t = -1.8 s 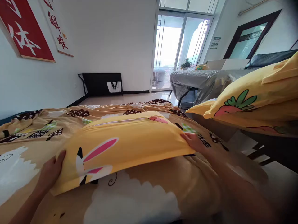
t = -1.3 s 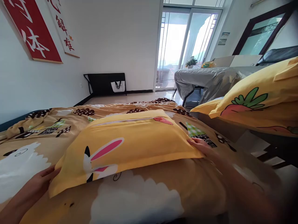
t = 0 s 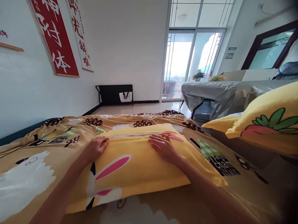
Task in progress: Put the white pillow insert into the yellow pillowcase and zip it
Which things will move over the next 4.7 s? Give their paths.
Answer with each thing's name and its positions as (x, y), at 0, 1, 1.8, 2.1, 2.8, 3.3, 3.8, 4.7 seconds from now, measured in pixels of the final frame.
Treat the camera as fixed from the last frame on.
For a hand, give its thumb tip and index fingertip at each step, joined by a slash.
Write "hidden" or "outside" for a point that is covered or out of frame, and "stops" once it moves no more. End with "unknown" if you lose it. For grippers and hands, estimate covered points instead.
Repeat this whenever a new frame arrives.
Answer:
yellow rabbit pillowcase with pillow inside: (136, 161) (139, 150) (140, 152) (140, 152) (141, 152) (143, 153) stops
left hand: (108, 142)/(109, 141) (107, 145)/(108, 144) (109, 147)/(114, 146) (110, 147)/(114, 145) (108, 146)/(115, 146) (115, 144)/(117, 144) (128, 143)/(128, 145) (132, 152)/(129, 151)
right hand: (153, 144)/(149, 142) (170, 132)/(169, 133) (164, 138)/(159, 134) (164, 137)/(161, 139) (173, 135)/(171, 138) (162, 137)/(159, 135) (162, 138)/(160, 139) (162, 138)/(160, 139)

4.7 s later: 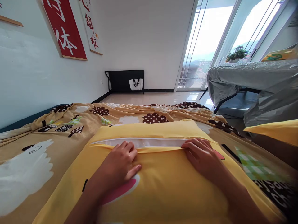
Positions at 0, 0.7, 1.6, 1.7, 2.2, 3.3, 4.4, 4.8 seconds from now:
yellow rabbit pillowcase with pillow inside: (156, 171) (157, 172) (155, 170) (155, 171) (140, 176) (139, 172) (142, 175) (141, 176)
left hand: (139, 166)/(135, 161) (134, 159)/(133, 164) unknown
right hand: (186, 148)/(182, 148) (186, 148)/(182, 148) (186, 148)/(183, 148) (186, 149)/(183, 148) (151, 149)/(149, 151) (138, 138)/(138, 141) (105, 154)/(98, 148) (102, 160)/(99, 152)

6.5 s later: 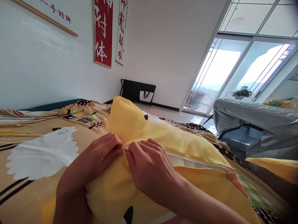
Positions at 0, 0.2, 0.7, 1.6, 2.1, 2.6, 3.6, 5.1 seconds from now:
yellow rabbit pillowcase with pillow inside: (165, 167) (163, 167) (159, 169) (159, 176) (157, 176) (156, 177) (161, 171) (165, 165)
left hand: (121, 147)/(119, 152) (120, 147)/(118, 153) (115, 143)/(111, 151) (126, 152)/(134, 150) (141, 154)/(145, 155) (142, 151)/(145, 156) (138, 139)/(140, 141) (180, 178)/(170, 174)
right hand: (132, 152)/(134, 163) (130, 152)/(136, 162) (142, 150)/(148, 160) (155, 153)/(155, 159) (155, 155)/(155, 162) (153, 155)/(154, 162) (170, 150)/(170, 154) (205, 181)/(212, 192)

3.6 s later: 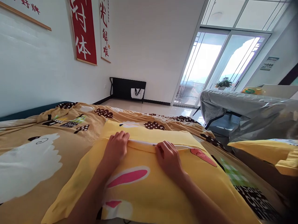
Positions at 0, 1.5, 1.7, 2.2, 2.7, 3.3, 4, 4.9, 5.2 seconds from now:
yellow rabbit pillowcase with pillow inside: (149, 169) (152, 163) (158, 162) (161, 165) (158, 168) (155, 170) (151, 167) stops
left hand: (125, 139)/(127, 141) (167, 174)/(158, 171) (164, 171)/(158, 170) (183, 164)/(184, 164) (176, 161)/(180, 164) (182, 166)/(182, 167) (194, 172)/(185, 172) (189, 188)/(196, 195) (188, 172)/(187, 179)
right hand: (157, 146)/(158, 151) (190, 174)/(197, 183) (197, 173)/(201, 181) (201, 168)/(201, 176) (196, 163)/(195, 168) (210, 162)/(212, 170) (221, 175)/(224, 183) (238, 196)/(239, 205) (230, 187)/(241, 197)

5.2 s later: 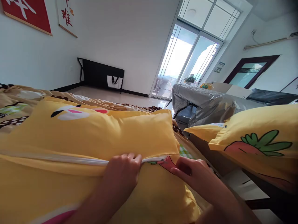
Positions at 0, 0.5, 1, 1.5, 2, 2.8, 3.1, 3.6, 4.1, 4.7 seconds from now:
yellow rabbit pillowcase with pillow inside: (95, 162) (89, 162) (61, 141) (58, 145) (59, 146) (63, 147) (64, 146) (77, 141) stops
left hand: (137, 162)/(135, 169) (132, 151)/(123, 164) (123, 149)/(121, 155) (123, 162)/(128, 167) (124, 164)/(128, 166) (123, 158)/(128, 162) (130, 158)/(133, 160) (144, 148)/(144, 142) (137, 146)/(136, 148) (136, 148)/(136, 152)
right hand: (171, 169)/(178, 176) (149, 172)/(154, 171) (141, 150)/(138, 147) (141, 146)/(142, 147) (141, 149)/(141, 151) (147, 151)/(147, 156) (149, 151)/(148, 156) (148, 152)/(149, 155) (146, 150)/(145, 153) (145, 147)/(143, 151)

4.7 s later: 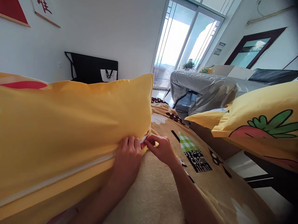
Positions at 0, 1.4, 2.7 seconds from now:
left hand: (136, 144)/(136, 148) (140, 153)/(141, 155) (139, 153)/(141, 154)
right hand: (146, 142)/(144, 145) (151, 143)/(154, 147) (151, 145)/(152, 151)

